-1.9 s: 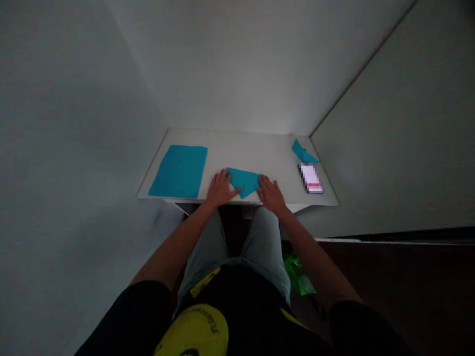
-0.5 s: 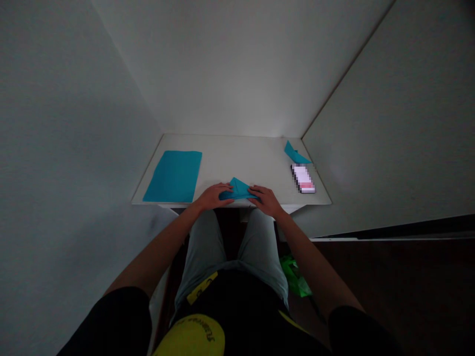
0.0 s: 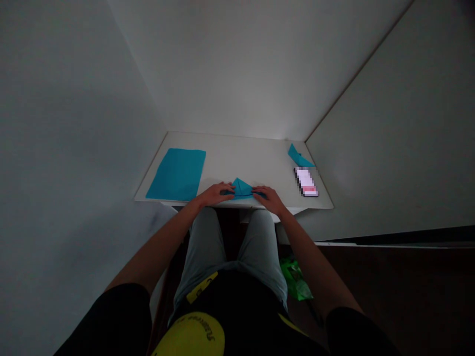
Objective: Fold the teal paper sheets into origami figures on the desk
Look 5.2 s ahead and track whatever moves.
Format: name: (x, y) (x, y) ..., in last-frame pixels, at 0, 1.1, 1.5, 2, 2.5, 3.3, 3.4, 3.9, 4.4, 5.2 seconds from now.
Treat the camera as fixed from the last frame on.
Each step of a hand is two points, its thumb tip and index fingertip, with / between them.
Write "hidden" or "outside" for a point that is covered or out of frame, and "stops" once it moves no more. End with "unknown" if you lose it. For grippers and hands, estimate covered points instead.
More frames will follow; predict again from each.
teal paper folded into a boat: (241, 189) (237, 182) (238, 193) (241, 185) (234, 193) (237, 200) (238, 200) (240, 197) (240, 199) (241, 203)
left hand: (233, 197)/(235, 194) (243, 206)/(245, 191) (227, 205)/(232, 191) (229, 181)/(226, 182) (223, 188)/(214, 175) (218, 201)/(222, 200) (219, 201)/(222, 201) (225, 195)/(223, 189) (224, 197)/(220, 188) (224, 197)/(228, 195)
right hand: (254, 194)/(250, 192) (244, 199)/(239, 189) (250, 208)/(250, 191) (258, 185)/(260, 186) (253, 195)/(246, 190) (253, 201)/(251, 201) (251, 199)/(251, 199) (254, 190)/(253, 187) (255, 193)/(255, 192) (253, 196)/(249, 194)

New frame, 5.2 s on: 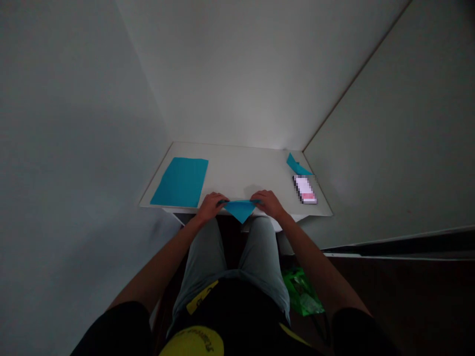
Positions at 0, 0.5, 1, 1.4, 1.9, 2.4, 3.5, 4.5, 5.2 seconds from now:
teal paper folded into a boat: (241, 210) (235, 210) (239, 209) (240, 209) (240, 208) (240, 209) (241, 209) (241, 194) (242, 195)
right hand: (253, 203)/(249, 201) (237, 213)/(228, 205) (251, 216)/(248, 202) (253, 208)/(254, 195) (253, 209)/(255, 195) (252, 209)/(254, 196) (254, 210)/(251, 204) (254, 202)/(253, 198) (259, 200)/(256, 198)

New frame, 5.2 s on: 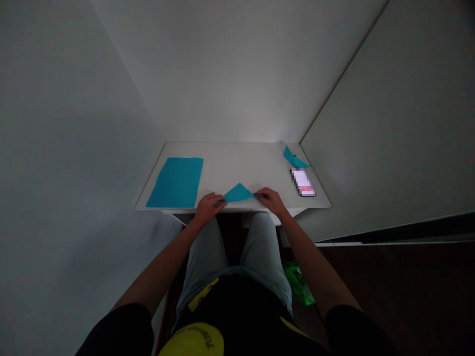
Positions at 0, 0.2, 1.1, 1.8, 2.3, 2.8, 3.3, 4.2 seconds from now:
left hand: (225, 202)/(225, 200) (225, 201)/(225, 198) (231, 197)/(231, 184) (230, 195)/(232, 190) (229, 197)/(231, 190) (231, 194)/(230, 179) (241, 213)/(235, 184) (231, 195)/(233, 182)
right hand: (257, 196)/(253, 195) (257, 195)/(254, 193) (255, 185)/(253, 183) (243, 185)/(239, 173) (238, 185)/(242, 178) (236, 192)/(234, 186) (236, 188)/(248, 169) (238, 191)/(234, 179)

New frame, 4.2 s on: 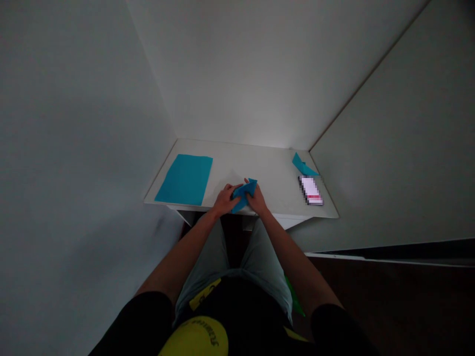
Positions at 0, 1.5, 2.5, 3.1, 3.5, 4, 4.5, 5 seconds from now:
teal paper folded into a boat: (243, 194) (247, 200) (242, 199) (246, 208) (247, 199) stops
left hand: (239, 197)/(241, 184) (238, 203)/(237, 200) (237, 198)/(238, 193) (241, 211)/(243, 209) (237, 196)/(240, 191) (237, 201)/(239, 197) (240, 201)/(240, 192) (243, 202)/(240, 198)
right hand: (245, 193)/(242, 181) (259, 202)/(258, 201) (243, 208)/(244, 195) (255, 213)/(249, 209) (256, 195)/(253, 194) (255, 202)/(252, 199) (252, 201)/(253, 195) (252, 201)/(253, 192)

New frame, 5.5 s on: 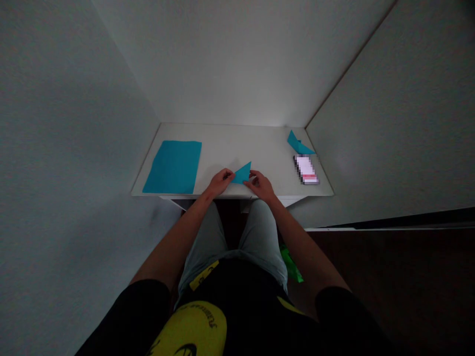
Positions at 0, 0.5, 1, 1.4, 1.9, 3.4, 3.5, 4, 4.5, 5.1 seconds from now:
teal paper folded into a boat: (243, 174) (239, 176) (238, 179) (236, 176) (238, 173) (241, 184) (241, 184) (240, 186) (240, 184) (235, 184)
left hand: (235, 175)/(233, 177) (237, 177)/(234, 179) (238, 177)/(237, 181) (237, 177)/(237, 180) (234, 174)/(231, 166) (237, 177)/(237, 180) (237, 176)/(237, 180) (237, 176)/(236, 179) (234, 173)/(232, 177) (231, 169)/(228, 174)
right hand: (244, 182)/(247, 171) (238, 187)/(242, 170) (238, 187)/(240, 177) (240, 182)/(241, 181) (244, 179)/(245, 182) (243, 176)/(244, 182) (244, 176)/(244, 182) (243, 176)/(244, 182) (246, 174)/(241, 176) (241, 182)/(243, 182)

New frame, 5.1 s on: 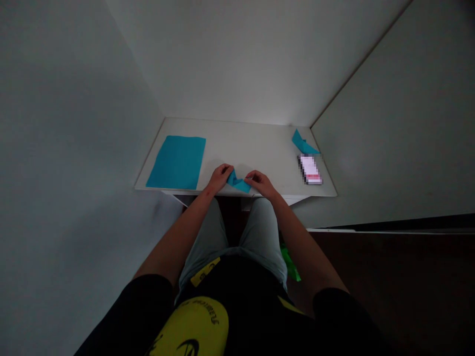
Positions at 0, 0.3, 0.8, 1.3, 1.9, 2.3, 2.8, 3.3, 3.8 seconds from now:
left hand: (234, 166)/(231, 171) (224, 161)/(224, 167) (218, 162)/(219, 166) (244, 183)/(247, 174) (243, 185)/(245, 174) (238, 185)/(240, 171) (232, 177)/(227, 169) (232, 178)/(228, 169) (232, 178)/(222, 160)
right hand: (244, 180)/(245, 179) (248, 182)/(251, 182) (253, 175)/(260, 174) (253, 175)/(254, 171) (242, 181)/(239, 171) (232, 189)/(236, 172) (242, 189)/(240, 176) (248, 178)/(249, 167) (251, 178)/(249, 178)

